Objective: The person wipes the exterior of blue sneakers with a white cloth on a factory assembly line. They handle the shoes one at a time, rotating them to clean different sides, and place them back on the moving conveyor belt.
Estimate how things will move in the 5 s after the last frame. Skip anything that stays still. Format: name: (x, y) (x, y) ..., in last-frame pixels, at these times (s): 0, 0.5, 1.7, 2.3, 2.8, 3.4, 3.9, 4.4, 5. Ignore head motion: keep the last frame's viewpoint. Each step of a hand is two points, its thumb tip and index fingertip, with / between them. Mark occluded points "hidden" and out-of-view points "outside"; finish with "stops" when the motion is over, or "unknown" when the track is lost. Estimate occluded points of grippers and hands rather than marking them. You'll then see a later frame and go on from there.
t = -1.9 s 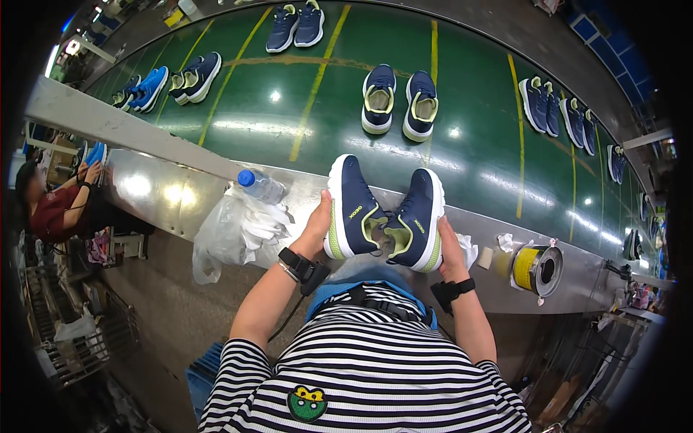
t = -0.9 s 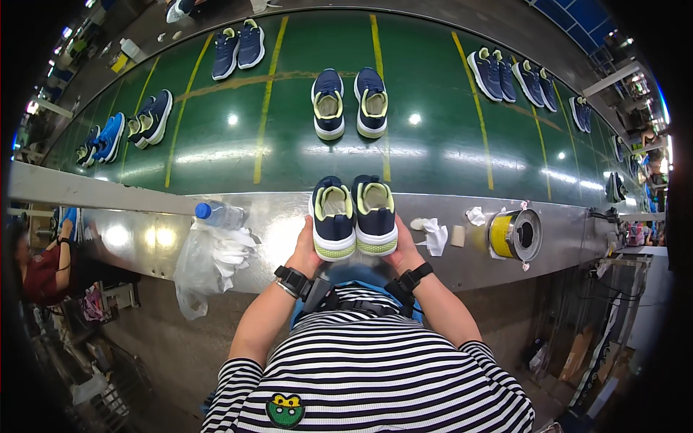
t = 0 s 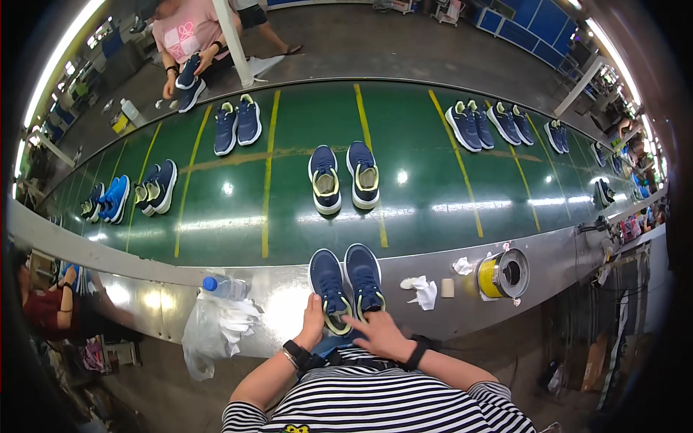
navy sneaker with lime lining (left foot): (329, 288) (417, 209) (415, 194) stops
navy sneaker with lime lining (right foot): (365, 281) (446, 198) (437, 199) stops
navy sneaker with lime lining (left foot): (324, 179) (324, 179) (292, 275) (291, 297) (290, 303) (303, 298) (298, 299) (295, 299) (294, 305)
navy sneaker with lime lining (right foot): (363, 174) (363, 174) (328, 275) (335, 297) (330, 297) (335, 291) (334, 291) (329, 289) (330, 295)
left hand: (315, 295)/(319, 292) (334, 222)/(334, 196) (321, 324)/(318, 316) (317, 351)/(321, 328) (289, 333)/(265, 305) (292, 329)/(275, 297) (285, 329)/(268, 296) (291, 332)/(265, 300) (276, 303)/(279, 292)
right hand: (357, 334)/(351, 316) (425, 245)/(430, 230) (364, 298)/(372, 260) (347, 320)/(350, 288) (341, 324)/(353, 294) (343, 320)/(355, 285) (344, 320)/(356, 285) (338, 321)/(356, 285) (347, 296)/(348, 282)

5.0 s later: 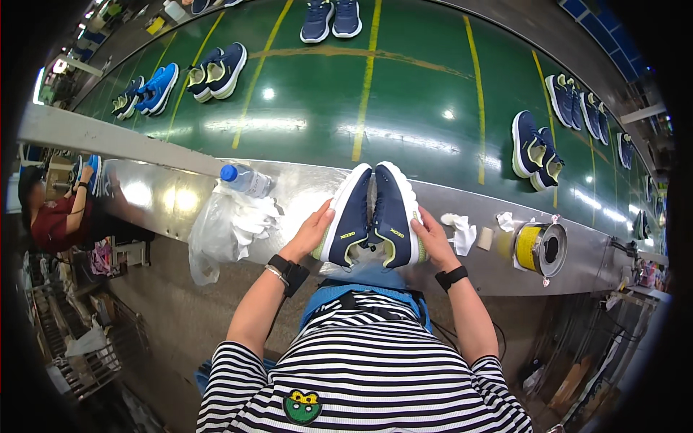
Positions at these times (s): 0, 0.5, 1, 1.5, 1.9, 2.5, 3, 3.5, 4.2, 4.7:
navy sneaker with lime lining (left foot): (345, 216) (344, 203) (330, 192) (319, 198) (330, 209) (327, 210) (333, 242) (399, 316) (408, 325) (413, 326)
navy sneaker with lime lining (right foot): (396, 215) (408, 206) (408, 205) (399, 216) stops
small white cloth: (462, 235) (462, 235) (462, 235) (462, 235) (453, 240) (441, 247) stops
small white oval eraser: (448, 219) (448, 219) (448, 219) (448, 219) (448, 219) (448, 219) (444, 216) (443, 317) (447, 326) hidden
left hand: (332, 211)/(334, 199) (328, 199)/(324, 190) (325, 199)/(309, 181) (318, 207)/(307, 191) (325, 219)/(312, 202) (325, 226)/(304, 202) (322, 253)/(323, 226) (420, 291)/(414, 292) (428, 304)/(422, 304) (437, 304)/(432, 299)
right hand: (413, 221)/(414, 206) (429, 208)/(427, 200) (430, 211)/(426, 205) (430, 227)/(440, 214) (463, 236)/(464, 229) (457, 240)/(461, 233) (450, 215)/(455, 214) (435, 322)/(437, 315) (434, 331)/(440, 328) (428, 331)/(434, 326)

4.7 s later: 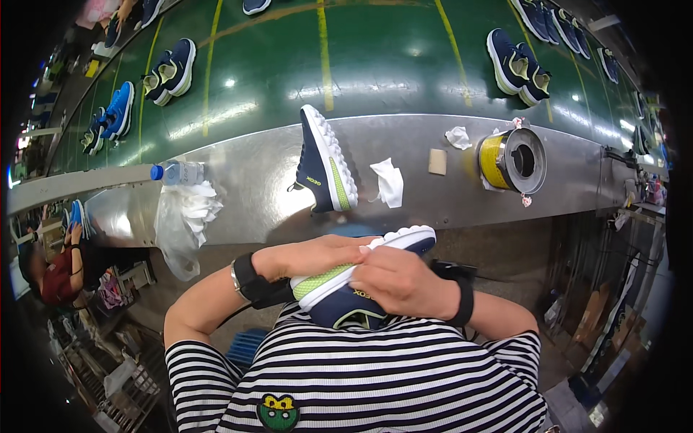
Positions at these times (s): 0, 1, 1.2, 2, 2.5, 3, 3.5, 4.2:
navy sneaker with lime lining (left foot): (352, 279) (349, 277) (348, 276) (311, 225) (260, 200) (253, 175) (256, 162) (270, 132)
navy sneaker with lime lining (right foot): (325, 162) (325, 162) (325, 162) (325, 162) (325, 162) (325, 162) (322, 151) (306, 122)
small white oval eraser: hidden hidden (363, 290) (369, 201) (337, 147) (400, 147) (389, 144) (389, 144)
left hand: (370, 251)/(377, 245) (360, 251)/(371, 235) (353, 250)/(364, 234) (286, 234)/(285, 204) (239, 210)/(237, 193) (237, 190)/(230, 173) (230, 166)/(250, 157) (250, 139)/(269, 128)
right hand: (362, 284)/(366, 278) (353, 293)/(354, 287) (365, 293)/(367, 286) (376, 199)/(375, 194) (354, 146)/(348, 139) (409, 140)/(416, 127) (339, 151)/(348, 140) (339, 116)/(317, 117)

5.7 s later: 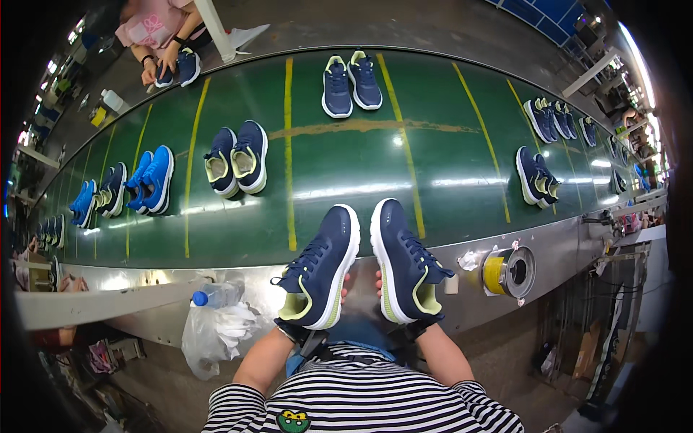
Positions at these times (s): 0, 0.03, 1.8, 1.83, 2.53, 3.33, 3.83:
navy sneaker with lime lining (left foot): (323, 266) (325, 263) (326, 299) (326, 299) (325, 297) (317, 300) (314, 299)
navy sneaker with lime lining (right foot): (405, 262) (409, 258) (463, 180) stops
small white cloth: hidden hidden (337, 288) (335, 284) (330, 286) (336, 289) (324, 278)
left hand: (317, 273)/(339, 268) (319, 270)/(341, 266) (324, 304)/(304, 259) (324, 305)/(304, 259) (324, 307)/(304, 263) (314, 306)/(297, 261) (313, 308)/(296, 261)
right hand: (417, 264)/(386, 263) (422, 260)/(391, 258) (341, 279)/(343, 276) (340, 274)/(342, 272) (336, 280)/(336, 280) (343, 284)/(339, 278) (327, 275)/(325, 272)

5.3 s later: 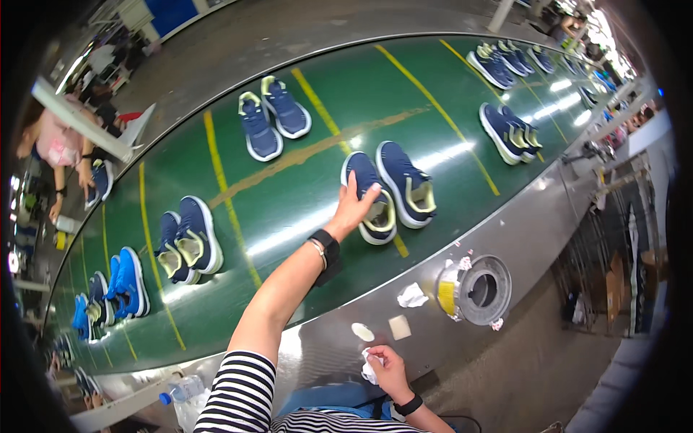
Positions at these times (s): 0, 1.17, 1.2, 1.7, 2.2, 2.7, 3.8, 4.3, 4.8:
navy sneaker with lime lining (left foot): (173, 247) (181, 281) (182, 293) (237, 365) (237, 368) (229, 375) (230, 386) stops
navy sneaker with lime lining (right foot): (200, 235) (213, 274) (215, 289) (280, 373) (277, 374) (272, 380) stops
small white cloth: (370, 367) (349, 360) (347, 360) (345, 372) (477, 283) (476, 278) (457, 305) (387, 336) (386, 327)
left hand: (377, 190)/(352, 178) (225, 320)/(212, 303) (228, 338)/(215, 322) (272, 418)/(272, 403) (273, 422)/(270, 403) (261, 422)/(244, 403) (231, 403)/(229, 384) (231, 404)/(226, 384) (238, 407)/(226, 385)
right hand: (367, 358)/(367, 354) (360, 355)/(354, 350) (360, 354)/(353, 350) (358, 354)/(358, 348) (485, 281)/(482, 273) (485, 275)/(483, 268) (463, 295)/(463, 284) (403, 324)/(397, 319) (395, 344)/(391, 333)

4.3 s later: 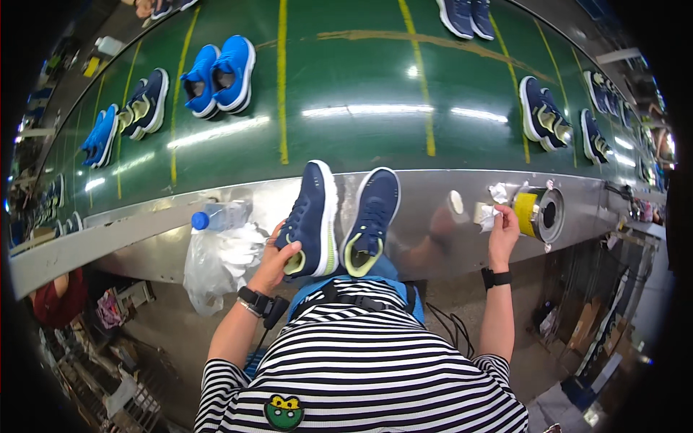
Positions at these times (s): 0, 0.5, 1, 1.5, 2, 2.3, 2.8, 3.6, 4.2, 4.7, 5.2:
navy sneaker with lime lining (left foot): (310, 220) (312, 221) (319, 219) (316, 209) (314, 211) (329, 212) (322, 212) (305, 200) (303, 214) (300, 244) (302, 248)
navy sneaker with lime lining (right foot): (370, 221) (370, 221) (370, 222) (393, 222) (388, 215) (372, 217) (372, 219) (374, 204) (363, 212) stops
small white oval eraser: (456, 202) (456, 202) (456, 202) (456, 202) (456, 202) (456, 202) (456, 202) (456, 202) (456, 202) (431, 192) (302, 225)
left hand: (298, 244)/(291, 220) (305, 249)/(290, 221) (313, 258)/(295, 220) (309, 255)/(286, 212) (313, 256)/(296, 219) (336, 258)/(332, 227) (304, 220)/(302, 203) (278, 204)/(288, 193) (284, 225)/(284, 214) (273, 247)/(291, 239) (288, 249)/(285, 236)
right hand: (497, 214)/(495, 208) (480, 230)/(484, 217) (383, 246)/(390, 220) (399, 249)/(420, 218) (400, 246)/(407, 219) (378, 254)/(380, 229) (390, 233)/(393, 211) (404, 211)/(393, 201) (394, 222)/(400, 207) (423, 195)/(427, 197) (297, 227)/(306, 226)

